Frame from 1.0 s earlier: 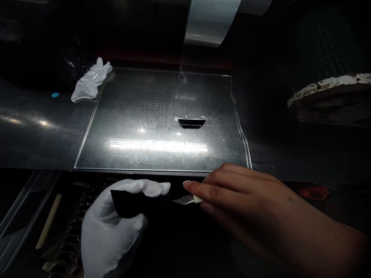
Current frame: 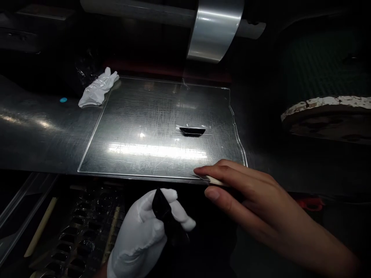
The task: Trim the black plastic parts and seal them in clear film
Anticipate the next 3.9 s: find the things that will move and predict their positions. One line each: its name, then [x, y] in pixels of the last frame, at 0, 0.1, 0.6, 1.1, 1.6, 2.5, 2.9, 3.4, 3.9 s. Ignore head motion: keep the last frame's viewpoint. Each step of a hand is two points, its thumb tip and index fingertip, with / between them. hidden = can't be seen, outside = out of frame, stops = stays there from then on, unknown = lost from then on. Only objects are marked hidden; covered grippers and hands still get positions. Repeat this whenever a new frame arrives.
black trapezoid plastic part: [163, 210] [158, 201] [166, 204] [184, 220] [148, 177] [168, 190] [144, 196] [144, 204] [131, 201]
utility knife with cream handle: [213, 181] [219, 187] [192, 212] [201, 249] [210, 190] [188, 183] [194, 200] [188, 200] hidden
left hand: [160, 217]/[171, 193] [162, 210]/[163, 193] [178, 210]/[174, 194] [187, 227]/[200, 211] [137, 168]/[152, 160] [175, 198]/[176, 175] [155, 199]/[152, 182] [158, 203]/[151, 188] [139, 204]/[137, 185]
right hand: [207, 190]/[195, 178] [196, 193]/[195, 196] [188, 213]/[182, 212] [197, 223]/[194, 225] [199, 200]/[188, 186] [178, 198]/[175, 185] [202, 211]/[182, 188] [201, 212]/[179, 196] unknown

